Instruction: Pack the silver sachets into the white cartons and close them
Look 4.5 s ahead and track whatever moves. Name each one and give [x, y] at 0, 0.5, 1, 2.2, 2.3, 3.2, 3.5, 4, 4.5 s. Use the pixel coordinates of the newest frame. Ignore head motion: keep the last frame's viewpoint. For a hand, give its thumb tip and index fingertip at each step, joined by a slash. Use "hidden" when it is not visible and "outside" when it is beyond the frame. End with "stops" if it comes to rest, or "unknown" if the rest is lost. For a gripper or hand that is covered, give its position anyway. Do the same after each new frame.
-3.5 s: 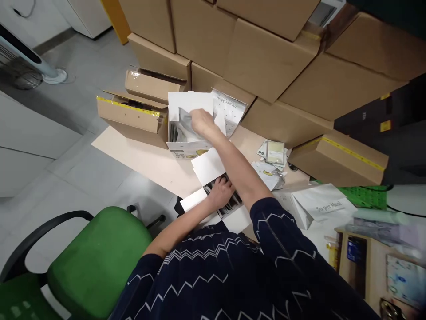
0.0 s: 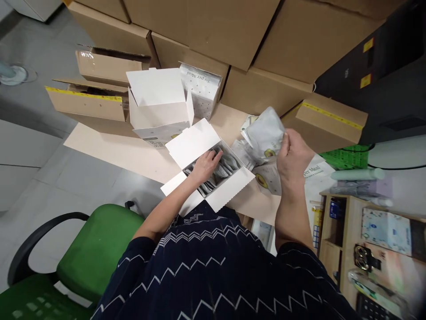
white Super Meal carton: [209, 171] [208, 171] [205, 172] [203, 163] [204, 162] [209, 171] [212, 168] [199, 172] [191, 154]
white Super Meal carton: [160, 112] [160, 112] [160, 112] [160, 112] [160, 112] [160, 112] [160, 112] [162, 117] [234, 57]
silver sachet with avocado print: [265, 135] [247, 147] [250, 154] stops
left hand: [214, 161]/[221, 153] [207, 166]/[212, 151] [177, 193]/[173, 192] [199, 191]/[199, 181] [197, 185]/[196, 176] [198, 190]/[195, 174] [207, 193]/[207, 169] [195, 193]/[200, 171] [180, 172]/[185, 152]
right hand: [287, 136]/[280, 130] [254, 148]/[249, 143] [236, 165]/[230, 162] [228, 169]/[228, 169] [225, 167]/[228, 164] [233, 166]/[222, 160] [228, 152]/[218, 151] [178, 127]/[178, 126] [280, 99]/[273, 98]

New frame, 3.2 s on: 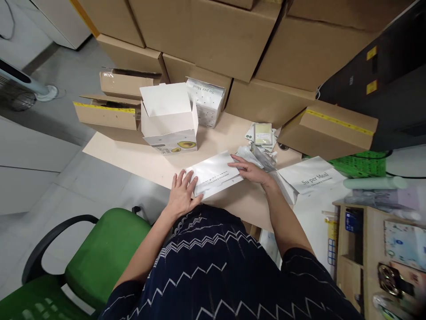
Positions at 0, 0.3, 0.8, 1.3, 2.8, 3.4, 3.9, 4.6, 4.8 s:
white Super Meal carton: [213, 176] [216, 174] [203, 177] [196, 159] [183, 115] stops
white Super Meal carton: [169, 123] [169, 123] [170, 125] [233, 73] [203, 168] [203, 164] stops
silver sachet with avocado print: [249, 156] [249, 156] [249, 156] [249, 156] [249, 156] [259, 156] [274, 137] [282, 120] [214, 157]
left hand: [202, 195]/[200, 179] [212, 198]/[212, 175] [199, 198]/[204, 176] [185, 176]/[191, 157] [184, 197]/[185, 184] [198, 193]/[202, 188] [199, 194]/[202, 188] [201, 194]/[203, 189] [203, 196]/[203, 190]
right hand: [237, 172]/[227, 165] [232, 158]/[222, 157] [184, 134]/[185, 134] [277, 107]/[271, 107] [233, 189]/[224, 182] [258, 156]/[263, 152] [285, 133]/[285, 137] [306, 120]/[302, 106] [234, 152]/[226, 144]

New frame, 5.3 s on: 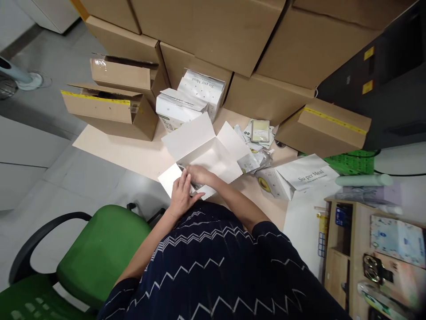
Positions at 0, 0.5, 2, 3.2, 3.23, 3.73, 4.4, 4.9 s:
white Super Meal carton: [297, 178] [311, 176] [301, 168] [271, 179] [272, 179] [269, 179] [277, 179] [277, 179]
silver sachet: hidden hidden hidden hidden hidden hidden [297, 164] [200, 158]
left hand: [203, 194]/[190, 175] [202, 191]/[196, 177] stops
right hand: [186, 177]/[188, 178] [268, 172]/[275, 164] [310, 177]/[302, 184] [280, 183]/[278, 185] [285, 183]/[283, 183] [296, 180]/[291, 179] [307, 164]/[304, 163] [206, 159]/[201, 156]

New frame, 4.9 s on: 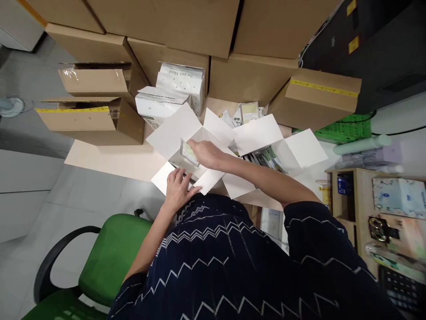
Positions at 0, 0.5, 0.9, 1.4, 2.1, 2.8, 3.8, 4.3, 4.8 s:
silver sachet: [190, 153] [185, 165] hidden hidden hidden hidden hidden hidden hidden
silver sachet with avocado print: hidden hidden [277, 160] [290, 154] [189, 159] [186, 166] hidden hidden hidden
silver sachet with avocado print: hidden hidden hidden hidden hidden hidden [288, 154] [194, 149] [186, 160]
left hand: [200, 187]/[193, 174] [200, 183]/[192, 163] [200, 184]/[194, 171] [199, 184]/[195, 173] [199, 183]/[192, 171] [188, 172]/[192, 161] [189, 171]/[193, 167] [189, 171]/[193, 167] [189, 171]/[192, 157]
right hand: [196, 153]/[191, 151] [191, 172]/[192, 173] [264, 151]/[270, 153] [298, 150]/[296, 154] [199, 159]/[197, 162] [200, 175]/[200, 176] [300, 153]/[300, 160] [202, 148]/[203, 152] [195, 169]/[195, 169]

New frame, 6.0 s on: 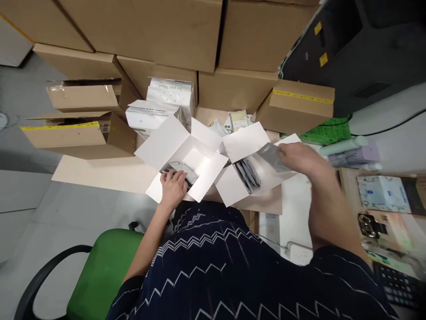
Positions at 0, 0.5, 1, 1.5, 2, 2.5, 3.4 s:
silver sachet: [273, 157] [189, 155] [183, 169] hidden hidden hidden hidden
silver sachet: hidden hidden hidden [253, 164] [261, 167] [261, 169] [184, 169]
left hand: [184, 181]/[189, 174] [183, 180]/[187, 175] [183, 179]/[185, 162] [185, 177]/[188, 167] stops
right hand: [279, 154]/[278, 157] [195, 157]/[194, 157] [191, 177]/[189, 180] [251, 166]/[261, 165] [264, 163]/[264, 161] [256, 163]/[262, 168] unknown

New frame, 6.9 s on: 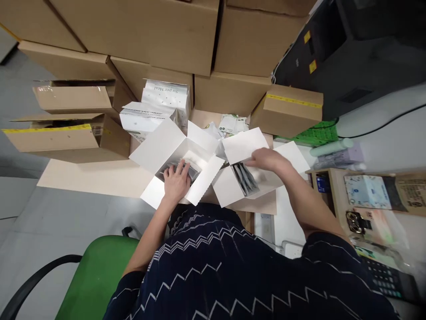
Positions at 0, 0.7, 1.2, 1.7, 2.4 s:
silver sachet with avocado print: [250, 174] [266, 166] [187, 145] [192, 157] [190, 168]
right hand: [246, 164]/[254, 166] [281, 167]/[277, 177] [197, 153]/[192, 150] [193, 158]/[194, 159] [190, 168]/[188, 167]

